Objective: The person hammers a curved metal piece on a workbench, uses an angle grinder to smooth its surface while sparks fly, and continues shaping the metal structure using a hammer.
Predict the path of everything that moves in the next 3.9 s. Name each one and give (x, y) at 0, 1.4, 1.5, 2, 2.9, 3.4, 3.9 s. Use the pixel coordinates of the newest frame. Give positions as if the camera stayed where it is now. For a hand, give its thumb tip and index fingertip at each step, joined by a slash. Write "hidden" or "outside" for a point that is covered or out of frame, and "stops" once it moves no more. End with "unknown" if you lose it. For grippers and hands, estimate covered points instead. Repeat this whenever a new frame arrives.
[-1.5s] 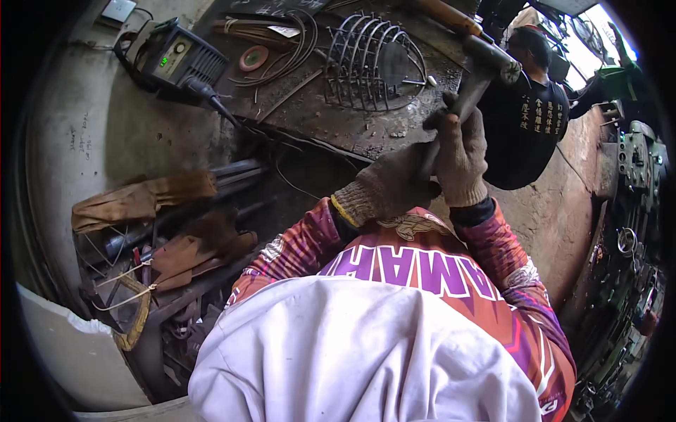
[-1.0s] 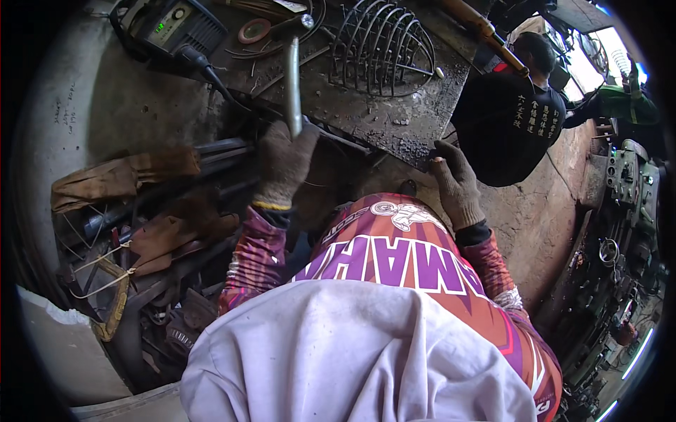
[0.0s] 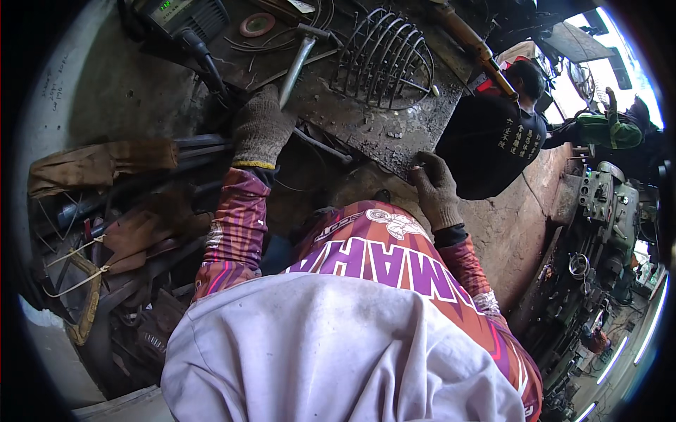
left hand: (292, 107)/(276, 97) (345, 102)/(330, 89) (351, 100)/(335, 83) (346, 101)/(331, 74) (347, 102)/(333, 72) (329, 110)/(309, 86) (396, 138)/(385, 125)
right hand: (416, 168)/(418, 156) (417, 168)/(419, 160) (417, 170)/(419, 160) (409, 165)/(413, 156) (410, 165)/(413, 155) (420, 181)/(411, 160) (446, 211)/(443, 210)

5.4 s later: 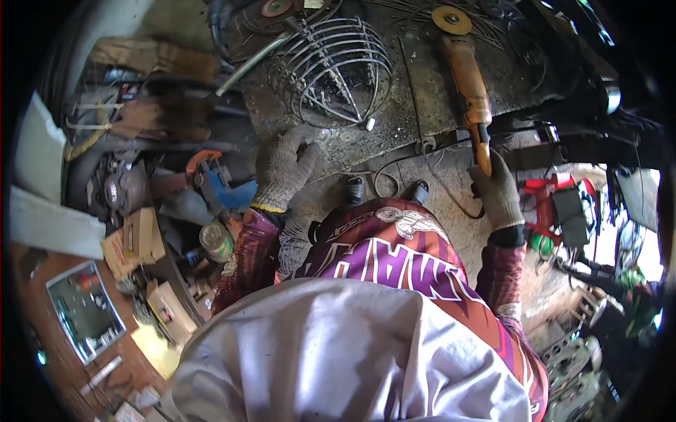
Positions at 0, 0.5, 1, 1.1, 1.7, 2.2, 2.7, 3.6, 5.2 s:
left hand: (314, 145)/(310, 133) (303, 141)/(293, 129) (307, 140)/(298, 130) (309, 139)/(298, 127) (312, 140)/(301, 129) (312, 138)/(303, 129) (307, 140)/(299, 131) (320, 83)/(261, 40) (341, 115)/(302, 74)
right hand: (472, 168)/(477, 156) (494, 144)/(494, 128) (504, 139)/(505, 123) (504, 138)/(507, 123) (496, 130)/(501, 129) (495, 130)/(508, 119) (440, 111)/(437, 92) (415, 89)/(413, 80) (408, 94)/(408, 84)

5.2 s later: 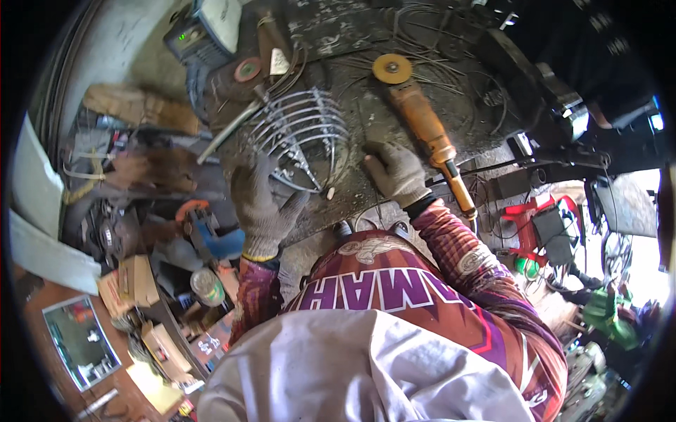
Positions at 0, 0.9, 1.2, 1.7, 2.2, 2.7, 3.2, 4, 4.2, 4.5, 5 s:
left hand: (306, 189)/(269, 154) (251, 195)/(234, 189) (249, 192)/(230, 186) (250, 192)/(229, 185) (250, 190)/(228, 186) (248, 190)/(228, 183) (249, 189)/(225, 182) (260, 195)/(239, 184) (258, 194)/(235, 184) (256, 194)/(235, 184) (244, 196)/(224, 191)
right hand: (370, 159)/(371, 148) (365, 162)/(366, 146) (364, 165)/(364, 150) (361, 166)/(361, 150) (360, 168)/(361, 151) (359, 169)/(360, 151) (362, 168)/(363, 151) (368, 165)/(369, 149) (386, 165)/(385, 147) (471, 125)/(474, 114) (441, 87)/(439, 77)

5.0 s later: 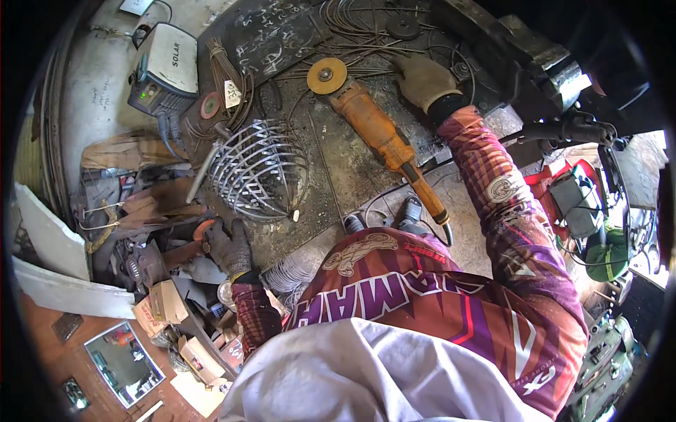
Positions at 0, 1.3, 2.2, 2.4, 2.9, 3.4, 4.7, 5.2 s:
curved steel rod: (386, 72) (425, 115) (439, 115) (432, 116) (429, 113) (401, 98) (391, 97) (395, 99)
right hand: (399, 73)/(396, 61) (467, 133)/(458, 124) (469, 152)/(457, 142) (463, 145)/(454, 142) (460, 145)/(455, 137) (438, 117)/(436, 105) (413, 119)/(416, 106) (412, 118)/(416, 106)

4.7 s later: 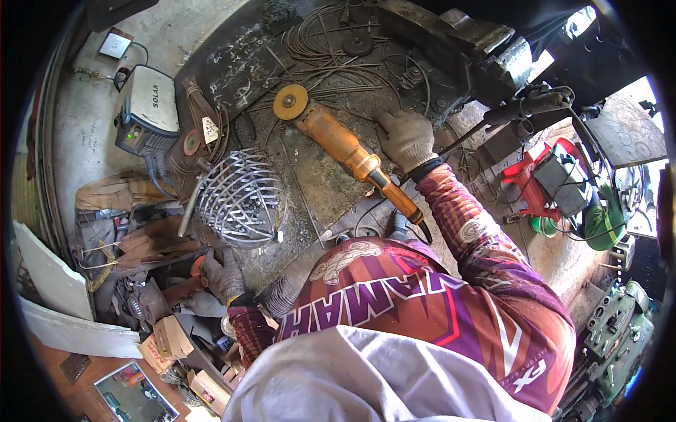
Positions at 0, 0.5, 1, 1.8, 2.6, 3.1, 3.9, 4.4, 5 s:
curved steel rod: (354, 113) (358, 115) (367, 121) stops
curved steel rod: (425, 76) (425, 76) (425, 76) (270, 175) (246, 207) (248, 208) (251, 208) (338, 69) (398, 99)
left hand: (226, 249)/(207, 249) (225, 248)/(207, 248) (228, 249)/(208, 250) (228, 256)/(214, 249) (245, 244)/(237, 242) (244, 255)/(238, 248) (245, 249)/(238, 244) (227, 257)/(219, 249) (240, 252)/(232, 245)
right hand: (377, 130)/(379, 118) (376, 130)/(379, 117) (425, 97)/(437, 88) (329, 173)/(325, 168) (285, 189)/(284, 177) (286, 189)/(288, 178) (292, 199)/(289, 184) (389, 125)/(387, 123) (405, 139)/(419, 140)

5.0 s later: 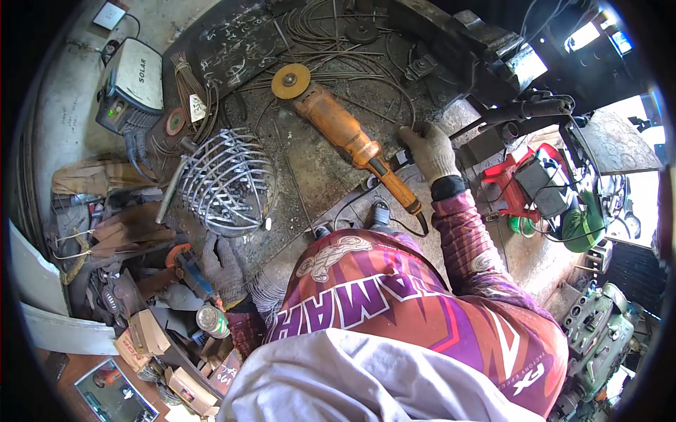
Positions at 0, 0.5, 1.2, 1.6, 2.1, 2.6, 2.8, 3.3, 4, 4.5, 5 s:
curved steel rod: hidden hidden (375, 37) (366, 4) (250, 114) (232, 192) (229, 201) (232, 196) (384, 37) (383, 58) (382, 60)
left hand: (222, 241)/(213, 232) (219, 245)/(209, 237) (222, 240)/(213, 234) (223, 240)/(215, 234) (205, 231)/(197, 211) (223, 250)/(219, 241) (225, 250)/(220, 247) (226, 243)/(218, 239) (218, 255)/(208, 247) (225, 249)/(216, 241) (225, 248)/(217, 240)
right hand: (403, 129)/(415, 132) (397, 75)/(410, 75) (386, 53)/(391, 49) (461, 28)/(442, 12) (356, 103)/(329, 95) (290, 159)/(275, 151) (279, 175)/(272, 163) (274, 167)/(269, 158) (416, 94)/(413, 79) (413, 100)/(410, 90) (411, 103)/(404, 93)

